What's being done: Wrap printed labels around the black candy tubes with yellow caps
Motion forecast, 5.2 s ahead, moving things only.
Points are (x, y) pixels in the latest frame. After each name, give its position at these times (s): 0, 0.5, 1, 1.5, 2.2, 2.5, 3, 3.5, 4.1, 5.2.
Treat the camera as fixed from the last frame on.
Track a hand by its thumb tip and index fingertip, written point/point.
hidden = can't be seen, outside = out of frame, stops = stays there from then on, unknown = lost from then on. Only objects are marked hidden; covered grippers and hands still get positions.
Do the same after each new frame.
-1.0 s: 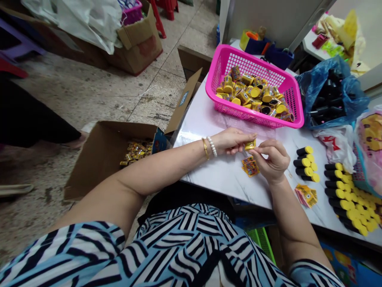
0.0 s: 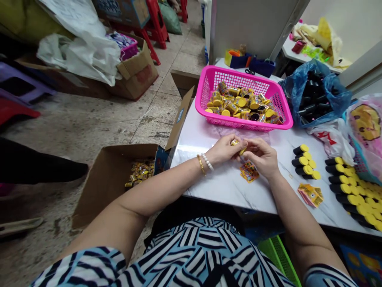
yellow-capped candy tube with printed label: (238, 146) (244, 147) (244, 145) (242, 142) (242, 134) (239, 135) (245, 144) (247, 147) stops
left hand: (252, 141)/(243, 146) (250, 140)/(246, 148) (251, 150)/(247, 152) (244, 130)/(248, 152) (240, 139)/(234, 145) (240, 139)/(238, 134) (243, 141)/(238, 142) (246, 149)/(246, 148) (244, 148)/(248, 143) (248, 148)/(242, 148)
right hand: (242, 153)/(243, 144) (248, 149)/(249, 143) (247, 151)/(248, 143) (244, 151)/(245, 142) (254, 141)/(254, 143) (240, 140)/(244, 141) (238, 147)/(243, 139) (240, 151)/(241, 142) (243, 154)/(245, 143) (241, 155)/(240, 141)

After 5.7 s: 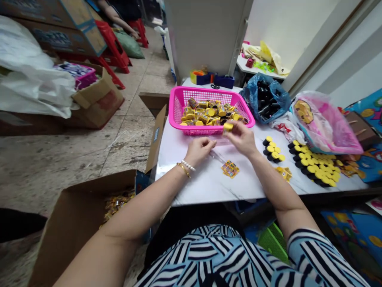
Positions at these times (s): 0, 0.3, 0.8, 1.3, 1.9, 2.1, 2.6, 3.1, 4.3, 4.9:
black candy tube with yellow cap: (267, 141) (267, 141) (247, 146) (244, 155) stops
yellow printed label sleeve: hidden hidden hidden (226, 162) (227, 155) (228, 153) (226, 152) (229, 149) (217, 173) (225, 178)
left hand: (216, 142)/(213, 149) (220, 151)/(219, 154) (232, 165)/(233, 165) (228, 159)/(229, 160) (228, 157)/(223, 159) (226, 150)/(219, 157) (223, 145)/(221, 154) (223, 143)/(221, 152) (215, 170)/(210, 172) (210, 181)/(211, 182)
right hand: (223, 135)/(224, 124) (258, 125)/(262, 122) (246, 147)/(246, 142) (244, 158)/(245, 147) (228, 160)/(228, 162) (228, 153)/(230, 160) (231, 149)/(228, 155) (230, 152)/(228, 154) (229, 182)/(225, 177) (229, 172)/(226, 179)

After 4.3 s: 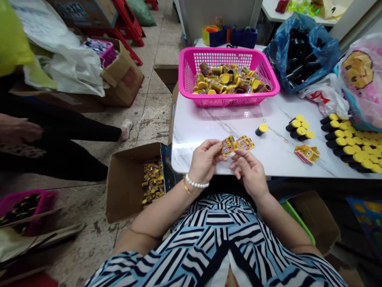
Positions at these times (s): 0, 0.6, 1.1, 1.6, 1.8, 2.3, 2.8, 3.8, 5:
black candy tube with yellow cap: (261, 130) (261, 130) (261, 130) (261, 130) (261, 130) (259, 129) (257, 131) (231, 140) (232, 146)
yellow printed label sleeve: (229, 145) (237, 151) (231, 152) (224, 150) (221, 148) (218, 148) (218, 146) (218, 142) (221, 144)
left hand: (226, 142)/(221, 144) (220, 152)/(221, 154) (220, 151)/(222, 153) (224, 157)/(222, 152) (219, 152)/(219, 151) (216, 148)/(218, 149) (214, 143)/(218, 145) (216, 140)/(219, 141) (213, 142)/(218, 143)
right hand: (240, 155)/(237, 151) (241, 145)/(238, 152) (237, 148)/(235, 154) (227, 153)/(226, 155) (223, 152)/(221, 153) (257, 131)/(262, 118) (257, 123)/(255, 127) (231, 141)/(231, 131) (228, 153)/(228, 140)

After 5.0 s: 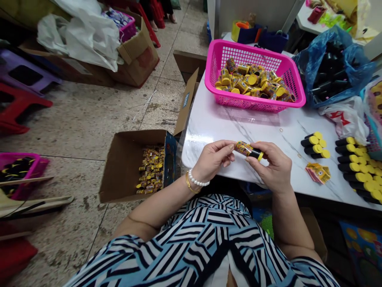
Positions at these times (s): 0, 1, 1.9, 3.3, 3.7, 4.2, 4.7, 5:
black candy tube with yellow cap: (252, 152) (255, 117) (251, 117) (251, 124) (252, 124) (258, 111) hidden hidden
yellow printed label sleeve: (242, 148) (252, 117) (249, 118) (250, 124) (251, 124) (256, 112) hidden hidden
left hand: (235, 144)/(238, 146) (256, 115)/(252, 117) (256, 118)/(252, 117) (254, 112)/(252, 125) (253, 113)/(252, 127) (258, 115)/(254, 123) (257, 131)/(250, 137) (262, 144)/(261, 144)
right hand: (248, 159)/(251, 146) (255, 127)/(262, 112) (253, 126)/(256, 116) (253, 127)/(256, 122) (255, 126)/(257, 121) (258, 108)/(264, 108) (311, 138)/(313, 132) (303, 137)/(302, 132)

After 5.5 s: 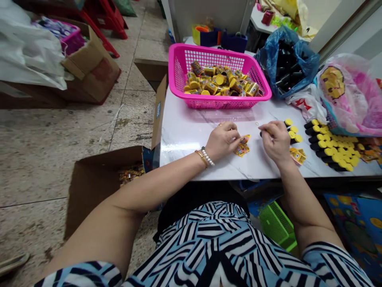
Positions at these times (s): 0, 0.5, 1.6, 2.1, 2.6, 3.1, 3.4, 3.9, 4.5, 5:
black candy tube with yellow cap: (263, 133) (253, 130) (242, 126) (240, 127) (241, 130) (238, 128) (237, 126) (240, 125) (240, 126) (243, 127)
yellow printed label sleeve: (244, 140) (235, 121) (234, 116) (222, 116) (234, 115) (232, 115) (229, 119) (226, 120) (221, 114) (223, 120)
yellow printed label sleeve: hidden hidden (233, 127) (223, 130) stops
left hand: (242, 138)/(239, 141) (232, 127)/(230, 129) (223, 112)/(220, 123) (217, 112)/(216, 115) (224, 111)/(221, 118) (226, 115)/(225, 124) (230, 117)/(225, 125) (224, 118)/(223, 119) (220, 113)/(220, 114) (224, 118)/(223, 120)
right hand: (263, 132)/(259, 130) (240, 125)/(243, 128) (236, 115)/(236, 128) (229, 123)/(231, 125) (233, 117)/(234, 127) (234, 115)/(232, 128) (225, 124)/(226, 128) (227, 122)/(226, 126) (237, 128)/(231, 125) (241, 131)/(239, 123)

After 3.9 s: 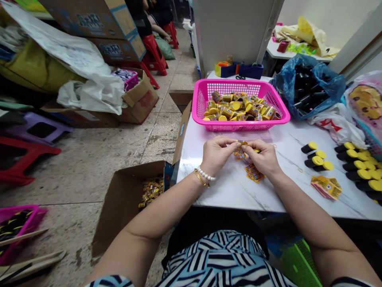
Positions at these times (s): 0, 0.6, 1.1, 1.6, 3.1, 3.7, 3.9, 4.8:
black candy tube with yellow cap: (256, 151) (256, 150) (260, 152) (256, 142) (248, 145) (241, 148) (241, 147) (238, 154)
yellow printed label sleeve: (242, 144) (237, 139) (239, 144) (239, 142) (239, 144) (238, 148) (238, 146) (237, 153)
left hand: (240, 143)/(239, 144) (236, 139)/(236, 139) (240, 143)/(239, 144) (239, 142)/(239, 140) (246, 148)/(243, 146) (243, 142)/(241, 144) (245, 147)/(243, 145) (241, 135)/(242, 152)
right hand: (243, 146)/(243, 150) (254, 151)/(248, 147) (258, 154)/(256, 146) (259, 144)/(255, 136) (249, 152)/(252, 138) (247, 154)/(249, 143) (246, 155)/(248, 144) (243, 157)/(243, 148)

